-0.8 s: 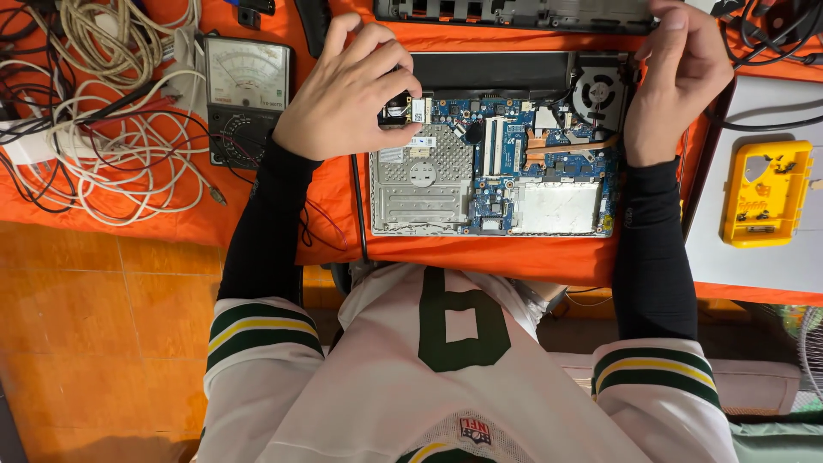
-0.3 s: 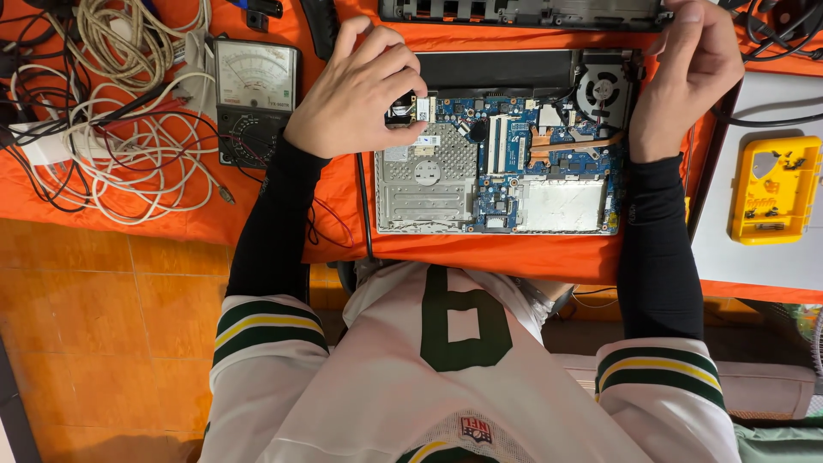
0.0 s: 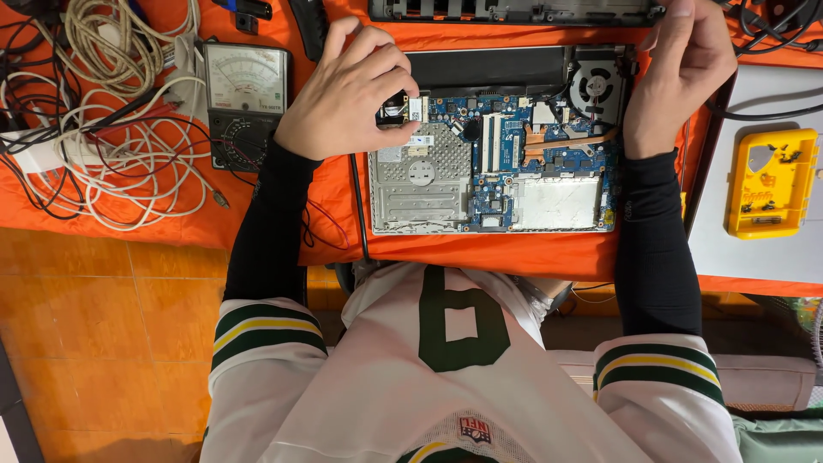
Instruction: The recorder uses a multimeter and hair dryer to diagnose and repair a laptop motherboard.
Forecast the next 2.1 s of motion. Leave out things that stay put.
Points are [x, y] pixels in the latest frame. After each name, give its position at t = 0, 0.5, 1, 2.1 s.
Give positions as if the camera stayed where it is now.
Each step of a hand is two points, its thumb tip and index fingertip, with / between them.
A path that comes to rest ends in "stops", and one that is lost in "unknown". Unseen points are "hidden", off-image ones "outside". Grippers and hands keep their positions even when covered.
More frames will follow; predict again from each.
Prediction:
small Wi-Fi card with white label: [417, 109] [417, 109] [417, 106] [470, 62]
left hand: [411, 121]/[397, 98] [412, 122]/[396, 99] [409, 122]/[400, 97] [459, 73]/[475, 31]
right hand: [685, 4]/[657, 19] [686, 3]/[655, 22] [682, 7]/[654, 8] [479, 76]/[485, 67]

